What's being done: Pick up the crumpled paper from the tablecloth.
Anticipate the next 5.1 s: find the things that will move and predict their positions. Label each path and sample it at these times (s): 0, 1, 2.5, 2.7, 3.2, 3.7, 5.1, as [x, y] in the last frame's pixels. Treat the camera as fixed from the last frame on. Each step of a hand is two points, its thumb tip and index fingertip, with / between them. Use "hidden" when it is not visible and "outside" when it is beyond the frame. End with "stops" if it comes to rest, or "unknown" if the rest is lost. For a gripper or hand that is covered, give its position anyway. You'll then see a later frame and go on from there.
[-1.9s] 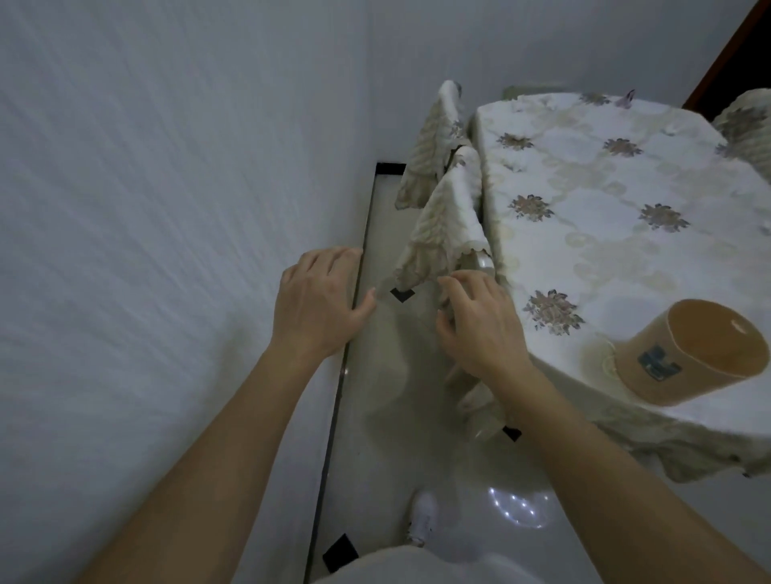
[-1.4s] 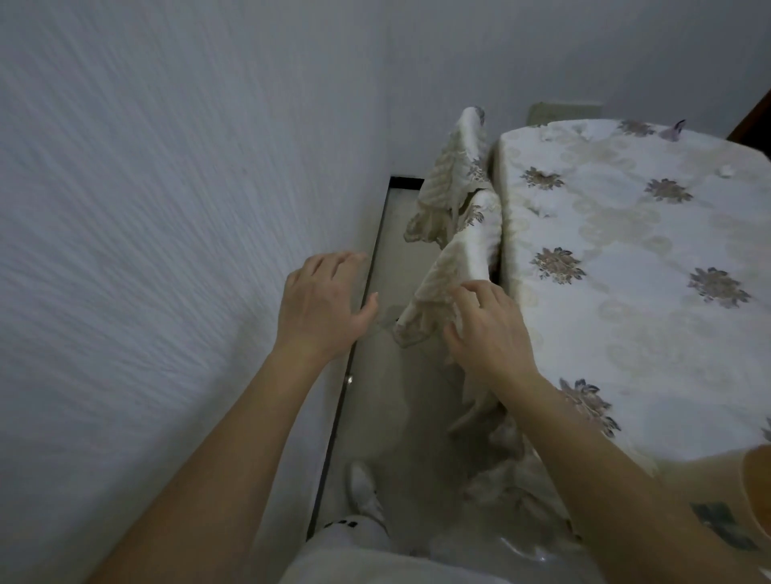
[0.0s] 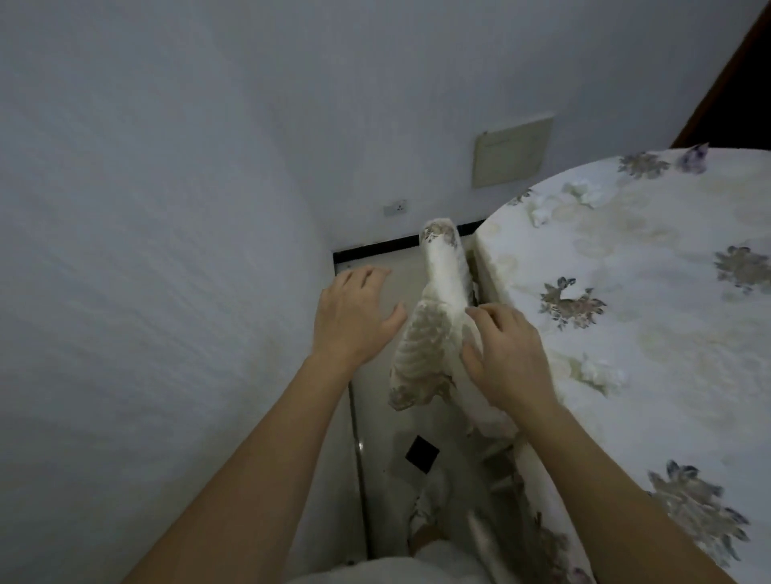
crumpled white paper: [575, 290] [575, 290] [652, 251] [694, 240] outside outside hidden
crumpled white paper: [599, 373] [599, 373] [728, 325] outside outside outside hidden
left hand: [400, 305]/[384, 274] [573, 277]/[585, 265] [652, 255]/[643, 261] [694, 246]/[677, 251] outside outside unknown
right hand: [471, 343]/[473, 319] [623, 387]/[646, 390] [718, 313]/[705, 338] outside/[751, 335] outside outside unknown

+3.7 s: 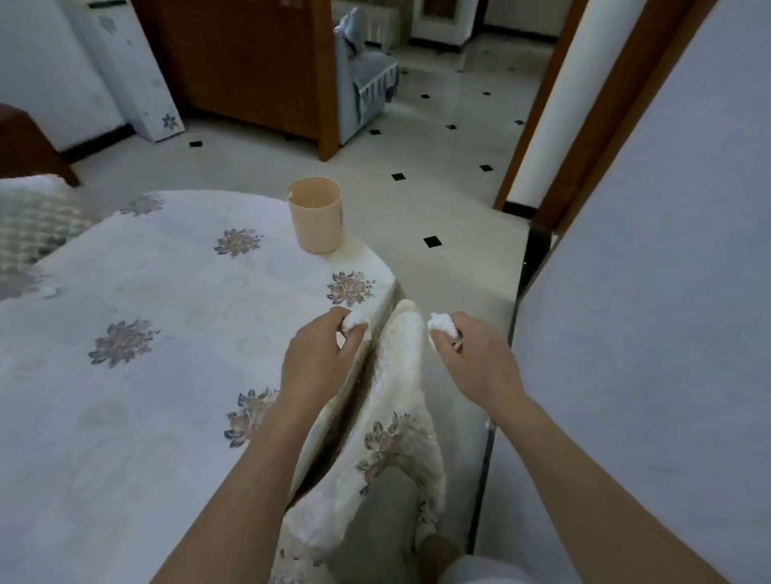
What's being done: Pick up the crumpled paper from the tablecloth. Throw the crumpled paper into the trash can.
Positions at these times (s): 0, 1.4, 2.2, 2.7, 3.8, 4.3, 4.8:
crumpled white paper: [352, 321] [437, 160] [392, 103] [323, 84] [315, 163] [321, 177] [331, 176]
crumpled white paper: [442, 325] [481, 172] [424, 109] [339, 84] [303, 149] [308, 169] [323, 168]
left hand: [359, 324]/[348, 338] [442, 158]/[438, 164] [396, 101]/[395, 106] [325, 82]/[325, 90] [318, 169]/[319, 177] [317, 178]/[302, 189] [313, 168]/[299, 180]
right hand: [438, 330]/[451, 348] [481, 166]/[482, 175] [424, 104]/[430, 111] [340, 83]/[348, 85] [306, 152]/[298, 157] [311, 171]/[291, 176] [302, 163]/[279, 167]

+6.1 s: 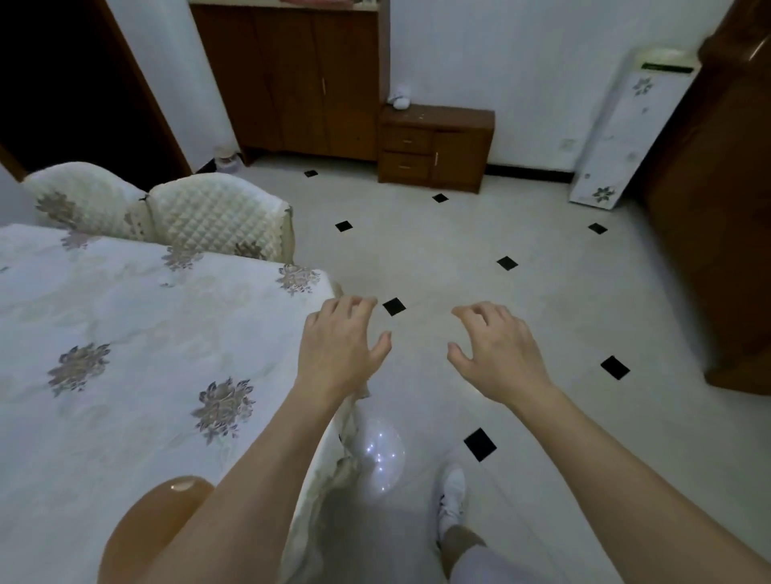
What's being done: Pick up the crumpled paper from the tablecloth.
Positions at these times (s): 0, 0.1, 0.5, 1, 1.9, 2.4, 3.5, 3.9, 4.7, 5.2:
small crumpled white paper: [167, 282] [167, 282] [167, 282] [167, 282] [167, 282] [167, 282] [167, 282] [167, 282] [160, 286] [152, 285]
left hand: [383, 335]/[368, 307] [394, 320]/[380, 292] [419, 227]/[404, 211] [389, 180]/[373, 171] [296, 127]/[283, 122] [241, 106]/[226, 105] [108, 174]/[89, 182] [142, 217]/[137, 229] [151, 271]/[156, 284] [147, 272]/[149, 278]
right hand: [453, 347]/[459, 317] [461, 332]/[466, 304] [469, 237]/[471, 220] [435, 187]/[433, 176] [326, 127]/[323, 121] [267, 105]/[260, 102] [104, 157]/[87, 157] [95, 202]/[85, 209] [121, 263]/[108, 270] [112, 265]/[109, 263]

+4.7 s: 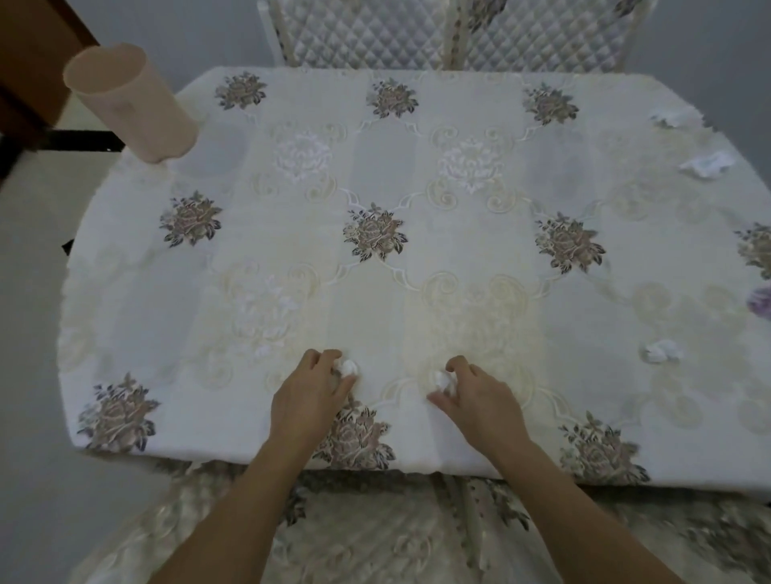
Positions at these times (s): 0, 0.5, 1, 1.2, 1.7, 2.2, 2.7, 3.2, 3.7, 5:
small crumpled white paper: [347, 366] [369, 371] [385, 348] [377, 355] [78, 569] outside outside outside outside outside
small crumpled white paper: [442, 380] [455, 385] [477, 351] [483, 353] [236, 458] outside outside outside outside outside
left hand: [352, 372]/[340, 356] [367, 376]/[365, 372] [396, 354]/[392, 362] [389, 367]/[383, 377] outside outside outside outside outside outside
right hand: [430, 391]/[448, 376] [449, 386]/[457, 389] [468, 355]/[468, 353] [471, 356]/[471, 367] [220, 479]/[219, 490] outside outside outside outside outside

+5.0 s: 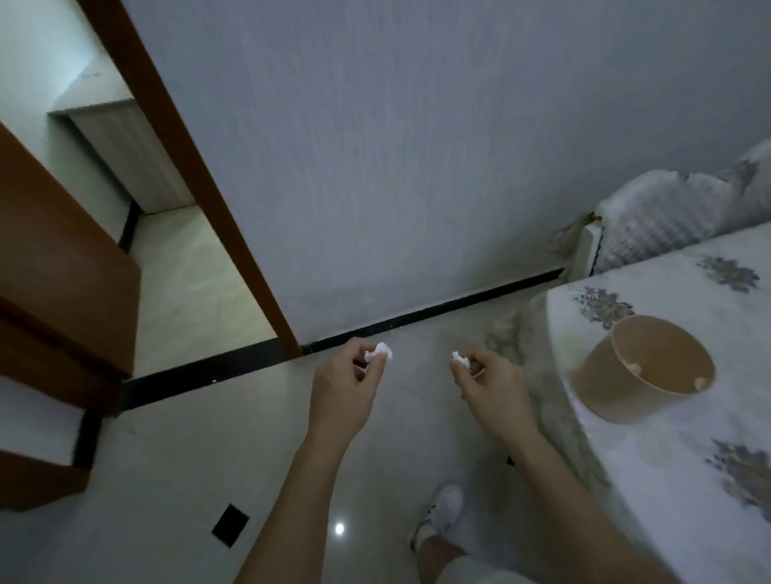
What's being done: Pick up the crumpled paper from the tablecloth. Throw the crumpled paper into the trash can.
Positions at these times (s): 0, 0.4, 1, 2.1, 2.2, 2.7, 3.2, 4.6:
small crumpled white paper: [378, 352] [482, 234] [663, 248] hidden hidden hidden hidden hidden
small crumpled white paper: [460, 360] [538, 254] [715, 307] hidden hidden hidden hidden hidden
left hand: [387, 350]/[385, 356] [487, 235]/[483, 243] [667, 251]/[661, 251] [679, 324]/[702, 303] [693, 316]/[713, 296] outside outside unknown
right hand: [455, 357]/[456, 376] [536, 251]/[538, 276] [707, 301]/[701, 310] [697, 350]/[725, 349] [709, 343]/[740, 340] outside outside unknown

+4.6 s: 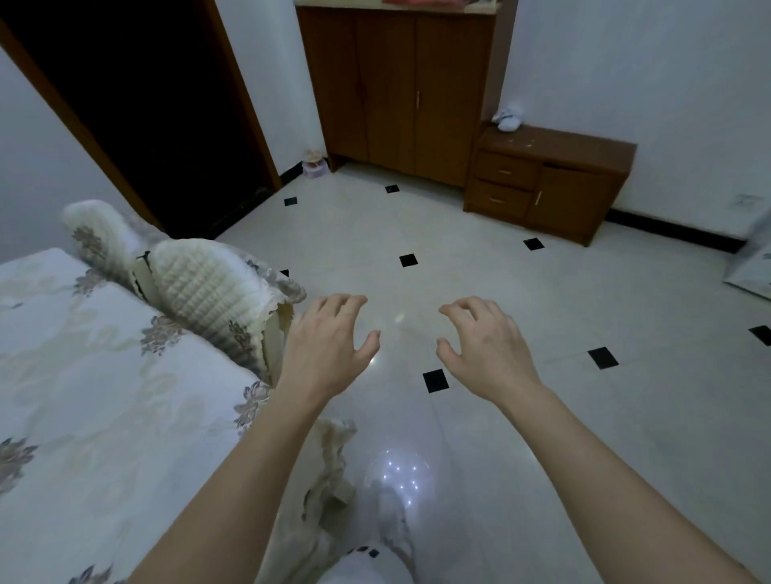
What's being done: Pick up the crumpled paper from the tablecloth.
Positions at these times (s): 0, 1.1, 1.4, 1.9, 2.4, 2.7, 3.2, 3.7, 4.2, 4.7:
left hand: [373, 333]/[358, 304] [308, 167]/[296, 159] [278, 132]/[265, 128] [224, 127]/[208, 129] [141, 121]/[127, 128] [104, 129]/[88, 131] [34, 137]/[14, 141] outside outside outside
right hand: [445, 343]/[448, 316] [339, 161]/[337, 152] [304, 128]/[301, 122] [244, 120]/[237, 116] [162, 120]/[154, 116] [125, 123]/[116, 119] [53, 129]/[42, 128] outside outside outside

